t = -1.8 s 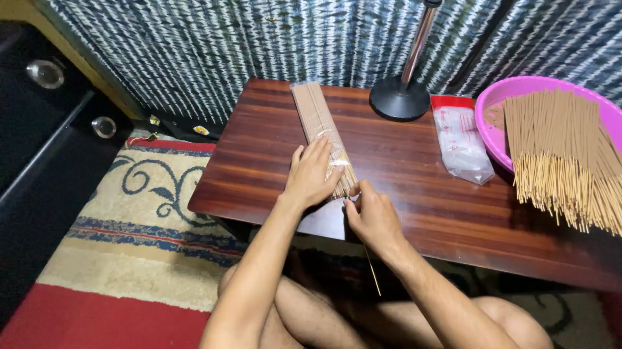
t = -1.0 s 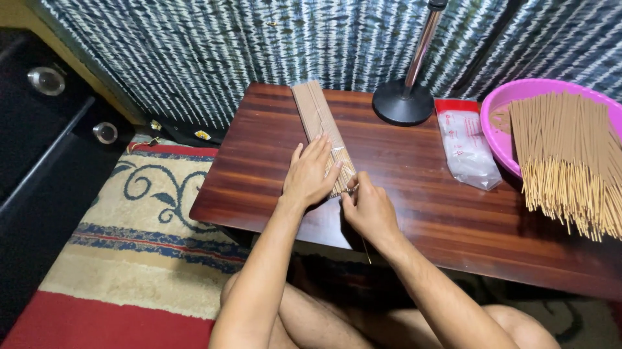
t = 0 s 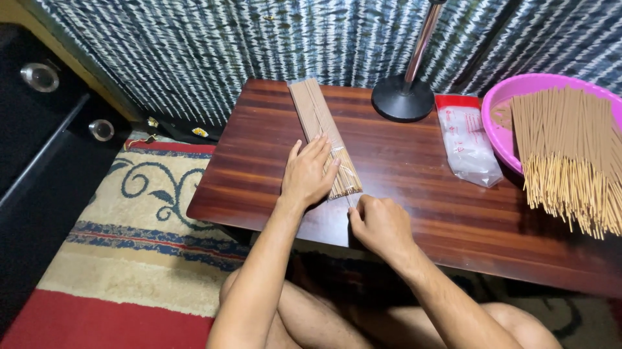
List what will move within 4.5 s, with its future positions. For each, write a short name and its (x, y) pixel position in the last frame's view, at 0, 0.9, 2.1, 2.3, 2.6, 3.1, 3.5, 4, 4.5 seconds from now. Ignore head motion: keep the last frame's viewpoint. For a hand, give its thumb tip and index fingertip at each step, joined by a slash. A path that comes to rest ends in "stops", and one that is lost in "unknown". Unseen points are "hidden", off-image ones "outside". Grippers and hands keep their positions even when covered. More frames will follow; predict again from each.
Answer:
right hand: (351, 213)/(364, 221) (348, 201)/(359, 208) (351, 205)/(355, 199) (350, 196)/(355, 186) (350, 200)/(355, 177) (350, 201)/(357, 177) stops

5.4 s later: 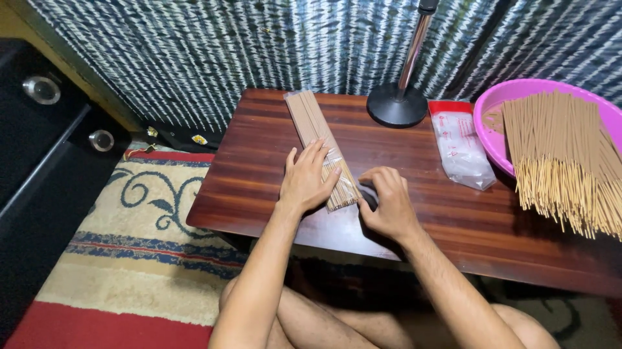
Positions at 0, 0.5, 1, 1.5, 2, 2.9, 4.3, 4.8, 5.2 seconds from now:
left hand: (338, 171)/(327, 150) (338, 170)/(327, 150) (337, 172)/(326, 149) (338, 172)/(326, 149) (337, 173)/(326, 149) (338, 173)/(327, 149) (375, 171)/(374, 155) (511, 186)/(497, 195) (509, 188)/(496, 196)
right hand: (360, 203)/(359, 182) (362, 203)/(360, 182) (360, 202)/(359, 182) (358, 204)/(359, 183) (359, 203)/(360, 182) (344, 207)/(354, 181) (460, 220)/(480, 229) (499, 234)/(511, 251) (497, 234)/(507, 247)

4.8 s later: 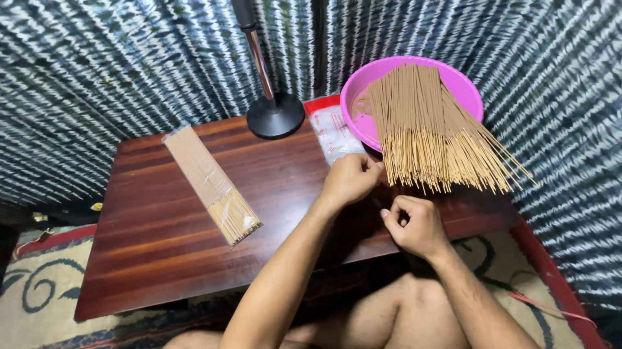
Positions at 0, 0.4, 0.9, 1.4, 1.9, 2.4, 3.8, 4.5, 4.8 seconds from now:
single incense stick: hidden (375, 128) (331, 163) (180, 228) (184, 225) (206, 237) (302, 295) (282, 284) (278, 274)
left hand: (381, 167)/(375, 178) (380, 169)/(375, 178) (318, 224)/(317, 230) (190, 230)/(184, 223) (224, 220)/(221, 219) (191, 221)/(199, 215) (244, 237)/(231, 241) (241, 238)/(231, 242) (237, 235)/(229, 241)
right hand: (385, 213)/(398, 225) (383, 214)/(394, 223) (329, 200)/(327, 199) (251, 255)/(247, 258) (239, 249)/(233, 237) (243, 255)/(243, 248) (253, 249)/(258, 247) (258, 259)/(255, 250) (258, 251)/(253, 243)

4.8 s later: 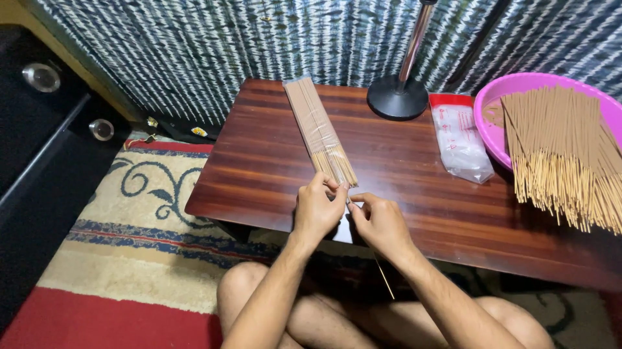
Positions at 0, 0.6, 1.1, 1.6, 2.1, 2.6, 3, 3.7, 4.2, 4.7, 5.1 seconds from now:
single incense stick: (365, 238) (351, 214) (337, 182) (335, 177) hidden hidden hidden hidden hidden hidden hidden
left hand: (342, 188)/(333, 191) (334, 161)/(323, 138) (335, 162)/(323, 139) stops
right hand: (355, 210)/(350, 202) (342, 208)/(350, 197) (339, 190)/(347, 181) (344, 199)/(350, 204) (346, 214)/(356, 218) (340, 197)/(347, 206) (342, 199)/(350, 206) (343, 198)/(358, 186) (344, 199)/(358, 184) (349, 199)/(362, 182) (354, 196)/(362, 182)

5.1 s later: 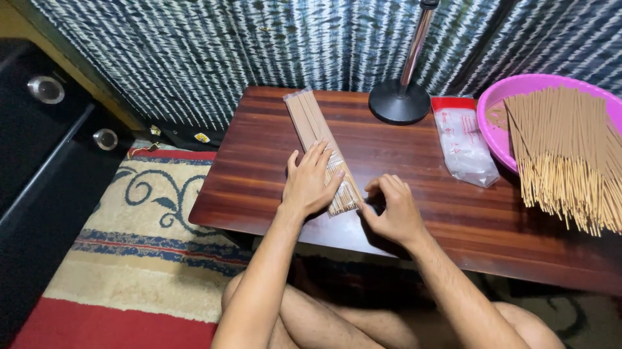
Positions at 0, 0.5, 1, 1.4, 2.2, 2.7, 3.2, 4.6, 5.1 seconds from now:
single incense stick: hidden hidden hidden hidden hidden hidden hidden (559, 163) (490, 169)
left hand: (341, 173)/(330, 152) (341, 173)/(330, 152) (340, 174)/(329, 151) (341, 174)/(330, 152) (341, 175)/(329, 153) (340, 174)/(329, 153) (340, 175)/(328, 153) (535, 196)/(536, 200) (452, 210)/(462, 219)
right hand: (359, 206)/(367, 192) (363, 205)/(369, 191) (362, 205)/(367, 193) (355, 209)/(364, 196) (351, 203)/(354, 194) (346, 208)/(350, 197) (382, 215)/(393, 202) (518, 238)/(526, 249) (458, 196)/(448, 194)

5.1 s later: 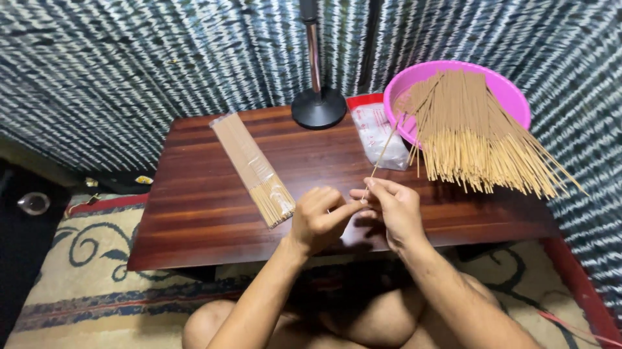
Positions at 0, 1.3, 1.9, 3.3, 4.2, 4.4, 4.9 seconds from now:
clear plastic packet of incense sticks: (253, 169) (253, 169) (253, 169) (246, 158) (244, 158) (248, 157) (250, 159)
single incense stick: (383, 153) (240, 200) (267, 196) (329, 262) (304, 242) (296, 235) (289, 233)
left hand: (353, 196)/(363, 203) (224, 193)/(230, 183) (274, 222)/(243, 187) (275, 207)/(262, 207) (266, 201)/(259, 206) (255, 183)/(244, 168) (262, 185)/(245, 166)
right hand: (369, 182)/(364, 182) (292, 222)/(290, 219) (296, 220)/(293, 215) (285, 224)/(287, 222) (291, 229)/(289, 224) (283, 224)/(286, 212) (293, 238)/(290, 223)

